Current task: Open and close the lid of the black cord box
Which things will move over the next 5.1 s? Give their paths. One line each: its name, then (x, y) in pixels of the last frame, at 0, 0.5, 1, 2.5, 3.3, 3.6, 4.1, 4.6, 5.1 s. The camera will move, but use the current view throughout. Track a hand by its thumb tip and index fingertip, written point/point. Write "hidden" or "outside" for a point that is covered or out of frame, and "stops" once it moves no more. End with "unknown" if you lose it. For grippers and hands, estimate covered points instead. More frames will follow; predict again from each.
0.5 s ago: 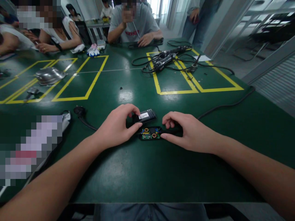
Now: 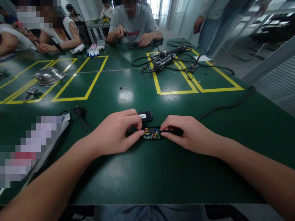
black cord box lid with white label: (142, 117) (142, 117) (142, 117) (151, 132) (139, 114) stops
left hand: (140, 130)/(138, 132) (139, 134)/(138, 137) (137, 133)/(137, 138) (147, 140)/(154, 129) (137, 121)/(137, 113) (139, 124)/(138, 123) (140, 134)/(140, 138) (137, 134)/(136, 138) (139, 121)/(142, 111)
right hand: (162, 133)/(161, 135) (163, 133)/(162, 135) (163, 132)/(163, 136) (160, 138)/(158, 131) (162, 135)/(164, 128) (163, 134)/(162, 134) (163, 133)/(163, 135) (164, 132)/(164, 137) (167, 133)/(158, 121)

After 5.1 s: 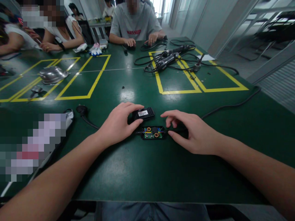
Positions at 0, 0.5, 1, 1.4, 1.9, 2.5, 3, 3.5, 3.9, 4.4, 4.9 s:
black cord box lid with white label: (143, 114) (153, 131) (154, 132) (152, 132) (141, 113) (141, 114) (141, 114) (141, 114) (147, 117) (154, 132) (155, 133)
black cord box base with circuit board: (153, 133) (154, 137) (155, 138) (154, 138) (152, 132) (153, 133) (153, 134) (153, 133) (153, 133) (155, 138) (156, 139)
left hand: (141, 120)/(144, 110) (149, 139)/(158, 127) (149, 139)/(156, 129) (149, 139)/(157, 128) (137, 119)/(137, 114) (143, 137)/(141, 137) (140, 134)/(139, 137) (141, 124)/(142, 125) (146, 125)/(148, 112) (150, 141)/(158, 130) (151, 142)/(157, 132)
right hand: (169, 131)/(160, 120) (164, 138)/(160, 130) (163, 138)/(162, 131) (162, 138)/(161, 131) (164, 134)/(161, 129) (164, 133)/(164, 134) (166, 132)/(166, 135) (166, 131)/(165, 134) (172, 132)/(165, 121) (163, 139)/(161, 132) (163, 140)/(163, 134)

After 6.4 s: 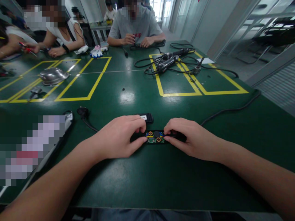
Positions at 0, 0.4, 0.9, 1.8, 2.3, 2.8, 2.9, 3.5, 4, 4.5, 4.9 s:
left hand: (143, 137)/(141, 136) (143, 138)/(141, 141) (139, 135)/(139, 140) (139, 137)/(139, 141) (140, 137)/(137, 142) (140, 138)/(138, 140) (139, 138)/(137, 141) (140, 138)/(136, 140) (138, 141)/(133, 140) (133, 143)/(133, 141) (133, 142)/(133, 141)
right hand: (166, 136)/(166, 137) (166, 137)/(166, 138) (168, 132)/(168, 137) (169, 135)/(168, 139) (167, 134)/(171, 138) (168, 134)/(172, 137) (168, 134)/(172, 137) (168, 134)/(170, 137) (170, 134)/(170, 138) (176, 139)/(173, 138) (176, 139)/(173, 139)

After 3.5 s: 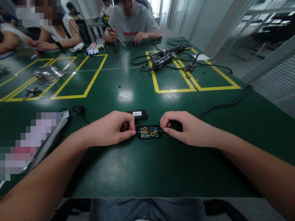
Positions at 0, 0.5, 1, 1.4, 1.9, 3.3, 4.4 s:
left hand: (135, 134)/(132, 135) (133, 137)/(129, 136) (128, 138)/(129, 136) (128, 138)/(129, 136) (133, 137)/(131, 135) (132, 135)/(133, 135) (133, 134)/(131, 137)
right hand: (163, 129)/(164, 132) (165, 129)/(165, 133) (170, 134)/(167, 133) (171, 134)/(167, 134) (168, 135)/(167, 134) (164, 134)/(164, 134) (163, 134)/(166, 135)

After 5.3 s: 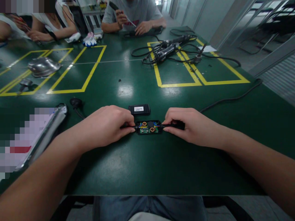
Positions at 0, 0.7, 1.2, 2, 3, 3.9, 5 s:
black cord box lid with white label: (139, 109) (139, 110) (147, 119) (149, 126) (138, 109) stops
left hand: (130, 130)/(130, 132) (135, 115)/(139, 108) (143, 125)/(151, 114) (144, 132)/(154, 127) (138, 128)/(137, 129) (139, 128)/(135, 131) (133, 127)/(133, 133)
right hand: (164, 129)/(165, 130) (165, 131)/(162, 126) (164, 134)/(157, 114) (159, 133)/(157, 126) (161, 127)/(160, 128) (162, 126)/(160, 129) (162, 127)/(164, 131)

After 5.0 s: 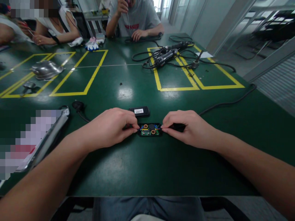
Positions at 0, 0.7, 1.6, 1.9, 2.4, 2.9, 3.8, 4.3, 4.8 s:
black cord box lid with white label: (139, 112) (139, 112) (150, 127) (150, 128) (150, 128) (140, 113) stops
left hand: (133, 129)/(134, 135) (137, 118)/(142, 108) (147, 135)/(154, 126) (148, 135)/(154, 126) (148, 135)/(154, 125) (138, 118)/(138, 116) (137, 129)/(137, 132) (135, 131)/(134, 136) (139, 118)/(143, 110)
right hand: (162, 129)/(164, 133) (166, 130)/(163, 125) (160, 135)/(160, 128) (159, 135)/(159, 127) (159, 134)/(155, 126) (161, 130)/(161, 129) (166, 130)/(166, 132) (164, 130)/(165, 133) (166, 129)/(166, 131)

